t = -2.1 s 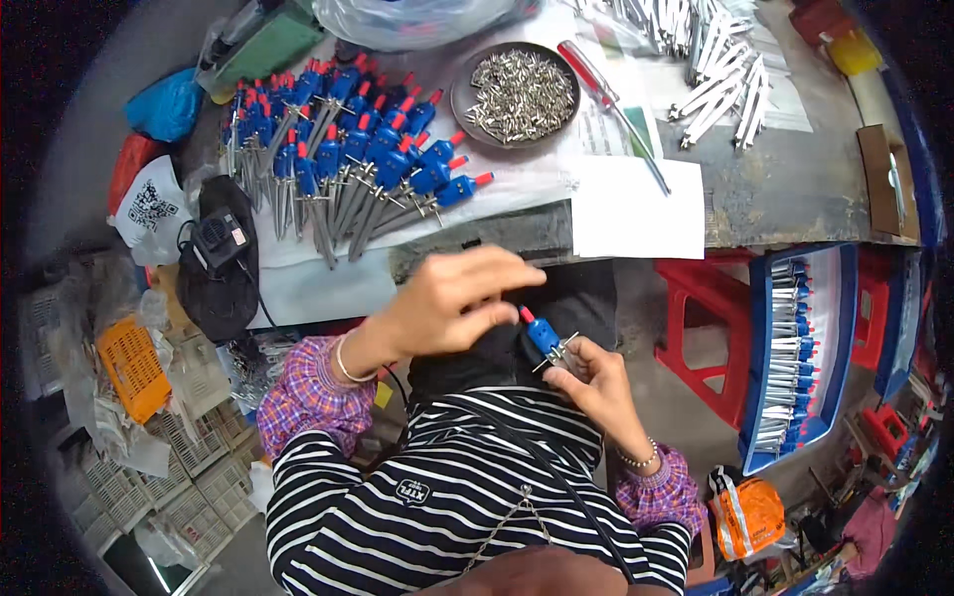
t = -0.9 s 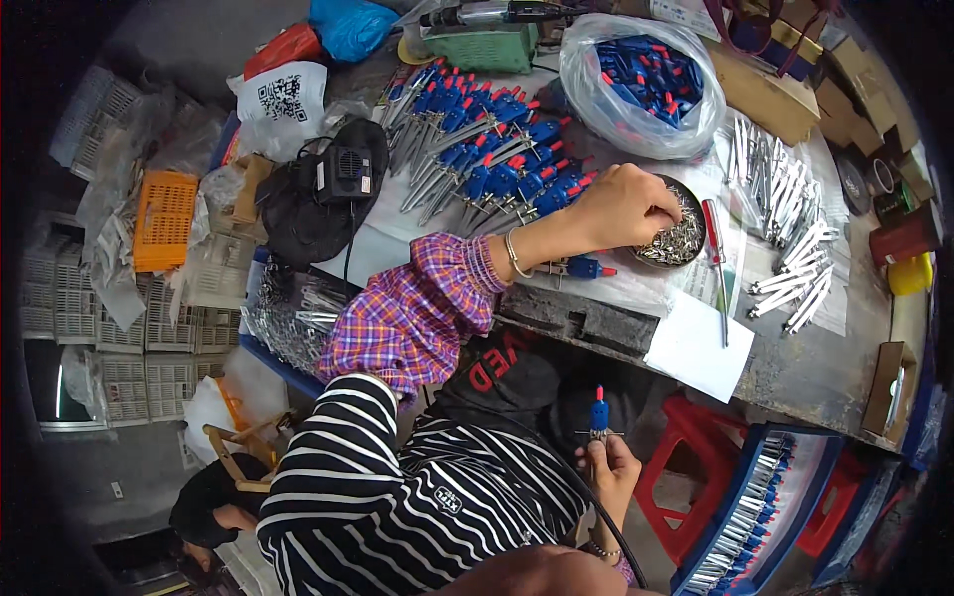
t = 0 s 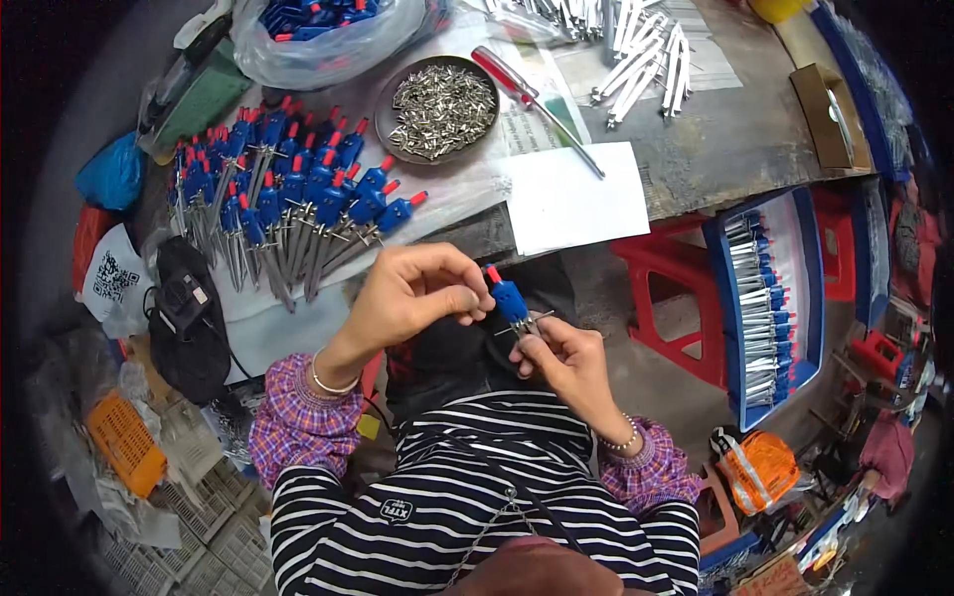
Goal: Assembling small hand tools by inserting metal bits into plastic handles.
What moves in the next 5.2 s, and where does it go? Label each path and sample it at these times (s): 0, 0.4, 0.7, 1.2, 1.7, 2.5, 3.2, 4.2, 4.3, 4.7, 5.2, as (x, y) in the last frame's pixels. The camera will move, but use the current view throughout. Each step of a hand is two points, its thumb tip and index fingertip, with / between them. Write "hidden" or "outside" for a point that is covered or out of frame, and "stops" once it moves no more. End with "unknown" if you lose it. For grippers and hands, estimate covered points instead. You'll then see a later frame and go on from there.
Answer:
metal compass with blue head and red tip: (520, 319) (521, 327) (523, 327) (520, 335) (541, 320) (532, 319) (541, 308) (535, 322) stops
small metal screw: (481, 305) (502, 313) (507, 316) hidden hidden hidden hidden hidden hidden hidden hidden
small metal screw: hidden hidden hidden hidden hidden (426, 121) (529, 292) hidden hidden hidden hidden
left hand: (473, 296)/(480, 291) (493, 315)/(499, 303) (496, 318)/(502, 306) (500, 332)/(507, 295) (427, 166)/(433, 133) (415, 124)/(419, 113) (516, 294)/(519, 286) (515, 314)/(524, 276) (517, 313)/(523, 278) (520, 320)/(527, 285) (523, 319)/(530, 289)
right hand: (527, 339)/(520, 348) (524, 348)/(513, 334) (526, 350)/(512, 341) (527, 357)/(518, 340) (547, 338)/(533, 338) (537, 339)/(526, 338) (542, 329)/(536, 309) (537, 343)/(533, 319) (538, 343)/(533, 320) (539, 343)/(534, 329) (541, 341)/(535, 337)

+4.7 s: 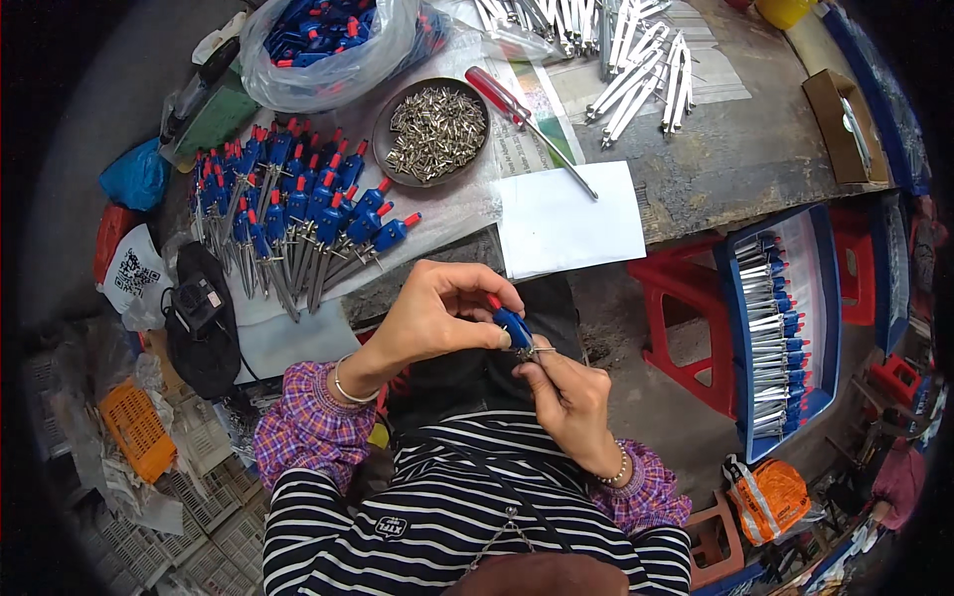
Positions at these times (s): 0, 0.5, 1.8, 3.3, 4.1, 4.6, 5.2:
metal compass with blue head and red tip: (525, 347) (524, 345) (541, 340) (553, 278) (560, 288) (582, 293) (605, 293)
red-handled screwdriver: (528, 127) (528, 127) (528, 127) (474, 251) (474, 155) (557, 150) (511, 116)
left hand: (507, 340)/(515, 305) (511, 339)/(520, 310) (522, 321)/(539, 280) (538, 262)/(560, 254) (461, 146)/(492, 134) (530, 135)/(556, 137) (533, 168)/(552, 147)
right hand: (528, 363)/(524, 349) (530, 362)/(526, 358) (546, 359)/(532, 366) (555, 294)/(542, 296) (564, 308)/(551, 312) (586, 314)/(572, 314) (590, 323)/(579, 319)

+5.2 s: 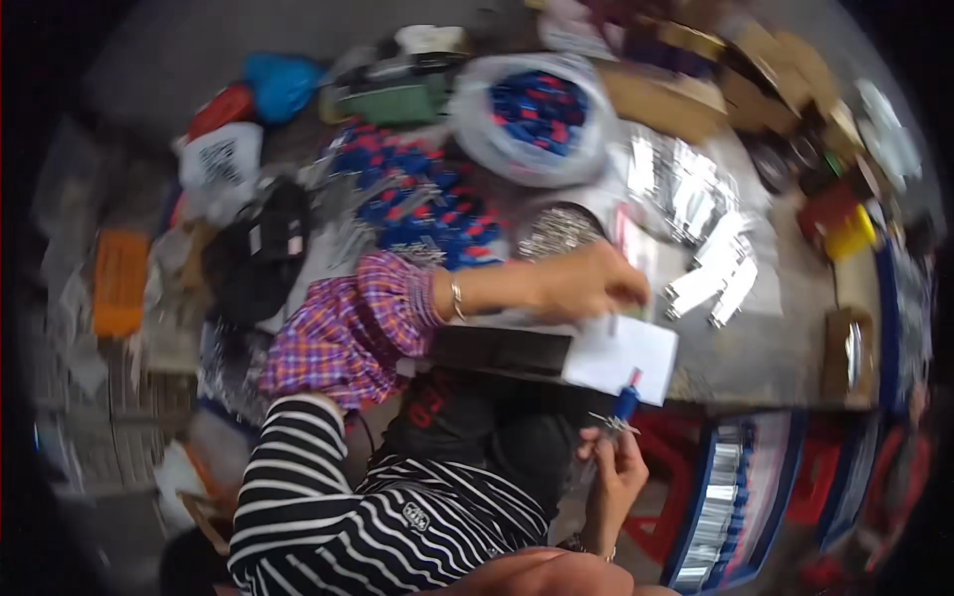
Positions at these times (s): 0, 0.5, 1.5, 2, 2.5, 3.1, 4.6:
metal compass with blue head and red tip: (619, 420) (571, 403) (323, 155) (325, 162) hidden hidden hidden
left hand: (622, 312)/(641, 303) (568, 392)/(573, 384) (326, 126)/(327, 132) (325, 138)/(331, 133) (441, 120)/(469, 105) (450, 128)/(471, 115) (462, 148)/(491, 138)
right hand: (605, 436)/(597, 430) (553, 426)/(581, 387) (554, 408)/(556, 386) (544, 409)/(548, 385) (555, 411)/(555, 386) (632, 342)/(640, 313) (579, 220)/(571, 174)

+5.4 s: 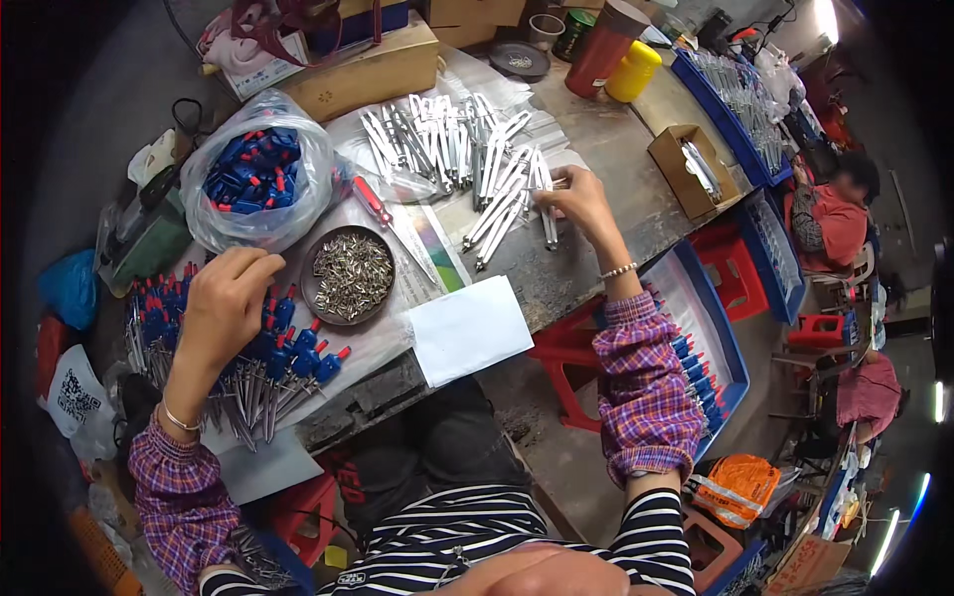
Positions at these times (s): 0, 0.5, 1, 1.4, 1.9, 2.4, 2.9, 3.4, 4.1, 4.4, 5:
bare metal compass frame: (547, 206) (578, 255) (478, 410) (458, 414) (457, 409) (454, 412) (451, 414) (455, 417) (467, 421) (494, 393) (486, 393)
left hand: (259, 279)/(272, 261) (335, 346)/(352, 325) (465, 398)/(470, 376) (456, 397)/(457, 384) (450, 393)/(450, 379) (451, 399)/(451, 387) (452, 407)/(446, 402) (455, 411)/(445, 407) (469, 418)/(455, 408) (425, 321)/(440, 308) (410, 252)/(423, 247)
right hand: (536, 195)/(552, 182) (569, 249)/(572, 223) (468, 411)/(470, 379) (463, 422)/(457, 388) (457, 425)/(447, 407) (454, 428)/(444, 409) (454, 432)/(443, 413) (457, 434)/(444, 414) (465, 431)/(445, 432) (488, 402)/(473, 407) (487, 401)/(476, 409)

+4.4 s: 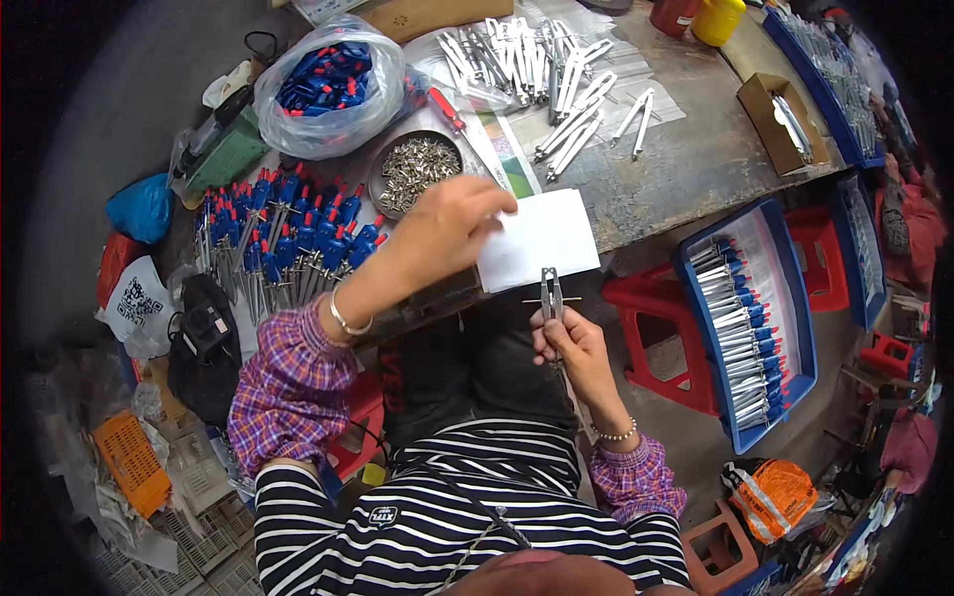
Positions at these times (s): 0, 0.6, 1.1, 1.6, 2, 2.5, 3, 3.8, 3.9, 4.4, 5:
red-handled screwdriver: (464, 136) (462, 130) (487, 196) (497, 194) (484, 216) (485, 213) (503, 218) (474, 145) (472, 147) (471, 156) (471, 148)
bare metal compass frame: (553, 313) (546, 313) (547, 300) (590, 271) (558, 298) (539, 290) (535, 287) (535, 336) stops
left hand: (488, 223)/(504, 212) (482, 159)/(495, 155) (472, 191)/(483, 176) (506, 227)/(519, 209) (498, 241)/(511, 225) (502, 236)/(511, 226) (514, 243)/(525, 231) (456, 144)/(471, 144) (461, 142)/(472, 141) (464, 143)/(476, 142) (313, 122)/(320, 100)
right hand: (544, 320)/(529, 325) (545, 321)/(532, 329) (551, 312)/(557, 316) (589, 282)/(588, 275) (562, 307)/(564, 301) (540, 300)/(547, 295) (538, 297)/(543, 297) (536, 340)/(527, 341) stops

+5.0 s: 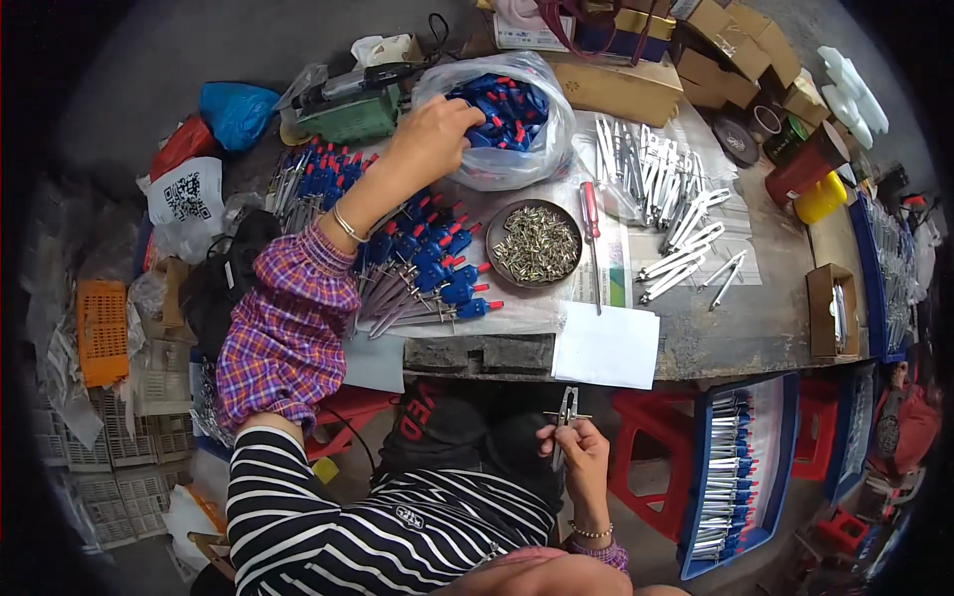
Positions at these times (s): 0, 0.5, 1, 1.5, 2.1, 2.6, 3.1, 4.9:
bare metal compass frame: (566, 423) (575, 314) (536, 202) (552, 212) (556, 380) (544, 422) (546, 420) (531, 446)
blue plastic head with red tip: hidden hidden hidden hidden hidden hidden (527, 222) (524, 400)
left hand: (461, 137)/(477, 120) (446, 152)/(461, 138) (429, 179)/(454, 171) (514, 105)/(520, 93) (540, 96)/(529, 77) (489, 89)/(515, 69) (532, 218)/(542, 222) (541, 359)/(544, 385)
right hand: (561, 427)/(553, 432) (582, 334)/(581, 316) (550, 215)/(553, 215) (556, 227)/(563, 226) (554, 390)/(543, 393) (540, 430)/(528, 426) (543, 428)/(532, 418) (530, 452)/(514, 450)

